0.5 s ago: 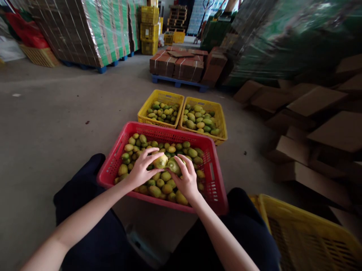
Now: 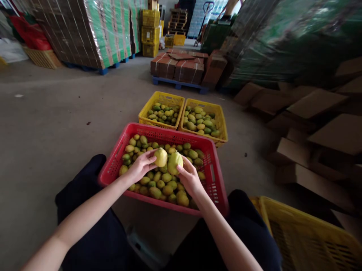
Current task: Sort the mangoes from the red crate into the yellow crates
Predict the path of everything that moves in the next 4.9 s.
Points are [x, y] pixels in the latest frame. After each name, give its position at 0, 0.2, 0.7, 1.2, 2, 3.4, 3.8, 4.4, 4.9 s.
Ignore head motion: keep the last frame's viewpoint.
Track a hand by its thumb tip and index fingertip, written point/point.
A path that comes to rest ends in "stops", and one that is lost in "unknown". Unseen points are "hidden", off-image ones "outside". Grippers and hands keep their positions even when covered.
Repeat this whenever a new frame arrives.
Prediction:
small yellow mango: [161, 157] [159, 157] [160, 160] [160, 156] [159, 159] [158, 165] [155, 170] [163, 149] hidden
pear-shaped yellow-green mango: [175, 163] [173, 164] [173, 166] [172, 163] [174, 164] [177, 167] [186, 169] [202, 164] [172, 185]
left hand: [156, 157]/[158, 151] [153, 154]/[157, 152] [162, 164]/[161, 156] [155, 155]/[156, 153] [160, 160]/[161, 158] [157, 156]/[162, 155] [158, 160]/[163, 162] [159, 143]/[164, 150] [146, 171]/[146, 175]
right hand: [178, 165]/[176, 156] [181, 160]/[174, 158] [173, 164]/[169, 159] [179, 160]/[171, 162] [175, 164]/[172, 160] [177, 163]/[176, 156] [191, 161]/[186, 153] [207, 157]/[204, 152] [167, 177]/[167, 172]

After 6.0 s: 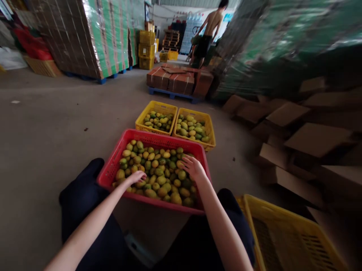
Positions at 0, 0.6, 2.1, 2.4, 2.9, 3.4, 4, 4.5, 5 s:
olive and dark green mango: hidden hidden [207, 174] [211, 175] [199, 170] [176, 168] [168, 169] [174, 166] [175, 167]
large wrinkled green mango: hidden hidden hidden hidden [167, 159] [145, 162] [149, 168] [157, 165] [158, 166]
left hand: [145, 175]/[145, 177] [165, 166]/[164, 160] [174, 166]/[173, 162] [170, 163]/[170, 163] [168, 157]/[166, 156] [143, 151]/[152, 157] [147, 153]/[156, 158] [154, 156]/[163, 162] [163, 178]/[161, 159]
right hand: [187, 159]/[185, 157] [194, 157]/[193, 154] [209, 165]/[204, 164] [214, 165]/[208, 165] [204, 163]/[199, 161] [179, 165]/[174, 164] [171, 167]/[168, 163] [175, 165]/[170, 165] [169, 172]/[176, 159]

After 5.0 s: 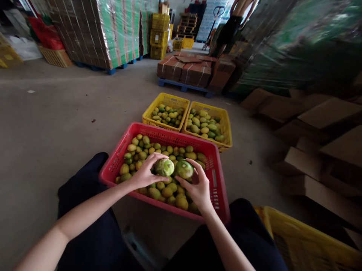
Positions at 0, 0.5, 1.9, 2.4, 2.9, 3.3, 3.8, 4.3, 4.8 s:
olive and dark green mango: [184, 169] [183, 171] [179, 171] [177, 171] [181, 175] [182, 175] [180, 178] [167, 157] [163, 158]
large wrinkled green mango: [164, 167] [165, 171] [162, 165] [156, 165] [155, 164] [154, 167] [153, 170] [149, 166] [143, 169]
left hand: [169, 181]/[168, 159] [169, 182]/[169, 162] [165, 168]/[164, 157] [153, 157]/[162, 160] [153, 155]/[163, 158] [156, 156]/[161, 159] [152, 155]/[161, 161] [149, 154]/[161, 152] [142, 154]/[150, 151]
right hand: [177, 175]/[186, 160] [177, 176]/[185, 162] [174, 177]/[185, 160] [181, 166]/[174, 171] [188, 162]/[181, 168] [186, 163]/[181, 168] [182, 165]/[177, 170] [165, 158]/[167, 151] [135, 175]/[145, 157]

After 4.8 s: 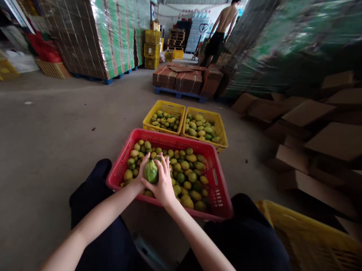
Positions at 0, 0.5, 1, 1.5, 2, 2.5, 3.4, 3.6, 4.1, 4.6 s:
olive and dark green mango: [168, 161] [164, 162] [171, 167] [174, 174] [172, 169] [164, 173] [162, 168] [164, 169] [160, 170] [162, 177]
large wrinkled green mango: [150, 172] [189, 173] [186, 175] [187, 177] [185, 175] [179, 175] [182, 182] [179, 181] [180, 185] [184, 187]
left hand: [148, 157]/[155, 154] [163, 160]/[166, 158] [176, 178]/[172, 161] [178, 186]/[177, 167] [169, 166]/[170, 163] [171, 170]/[168, 166] [159, 160]/[166, 164] [161, 162]/[167, 163] [156, 161]/[163, 162] [163, 162]/[167, 170]
right hand: [143, 178]/[152, 160] [181, 177]/[191, 165] [180, 177]/[187, 168] [180, 179]/[187, 168] [186, 175]/[189, 168] [186, 173]/[179, 170] [185, 171]/[182, 173] [185, 171]/[180, 174] [188, 173]/[181, 175] [190, 174]/[183, 181]

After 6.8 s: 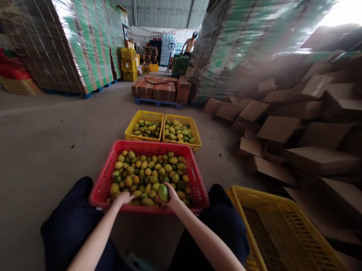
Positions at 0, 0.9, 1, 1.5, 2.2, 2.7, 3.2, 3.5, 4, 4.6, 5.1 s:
large wrinkled green mango: [163, 193] [176, 138] stops
large yellow-green mango: hidden hidden hidden hidden [169, 174] [165, 171] [160, 171] [161, 171] [161, 173] [159, 181] [157, 182]
bright yellow mango: hidden hidden hidden hidden hidden hidden [144, 167] [145, 171] [147, 174] [147, 181] [146, 179]
left hand: [135, 196]/[129, 197] [132, 200]/[130, 198] [129, 195]/[128, 193] [123, 168]/[123, 164] [137, 174]/[136, 171] [140, 183]/[138, 179] [144, 169]/[145, 166] [149, 180]/[145, 167] [150, 183]/[146, 167] [147, 172]/[150, 180] [146, 169]/[150, 181]
right hand: [164, 184]/[162, 187] [174, 168]/[170, 166] [172, 169]/[169, 166] [168, 171]/[166, 171] [166, 170]/[167, 171] [160, 172]/[163, 170] [160, 171]/[160, 167] [156, 180]/[160, 165] [156, 181]/[162, 169] [159, 170]/[156, 177] [158, 173]/[152, 185]

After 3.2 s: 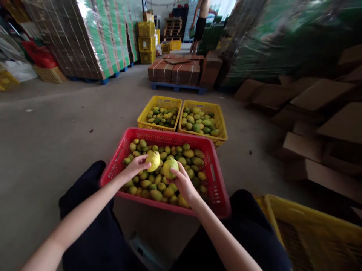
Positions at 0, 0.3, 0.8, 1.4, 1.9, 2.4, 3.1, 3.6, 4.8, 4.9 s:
large yellow-green mango: [170, 168] [171, 168] [171, 170] [168, 178] [167, 179] [170, 169] [168, 167] [166, 172] [166, 176] [165, 178]
bright yellow mango: [153, 160] [154, 164] [155, 168] [155, 176] [155, 174] [154, 169] [154, 164] [152, 168] [153, 171] [151, 171]
left hand: [152, 163]/[154, 159] [157, 175]/[153, 161] [158, 179]/[155, 161] [154, 167]/[159, 175] [155, 162]/[159, 175] [159, 180]/[155, 164] [150, 164]/[153, 159] [158, 176]/[156, 161] [160, 175]/[159, 170] [158, 172]/[157, 169]
right hand: [171, 168]/[171, 163] [164, 178]/[172, 160] [165, 178]/[173, 165] [170, 166]/[166, 173] [169, 168]/[161, 181] [166, 175]/[172, 162] [171, 170]/[171, 165] [167, 171]/[167, 168] [159, 175]/[163, 171] [162, 172]/[163, 171]

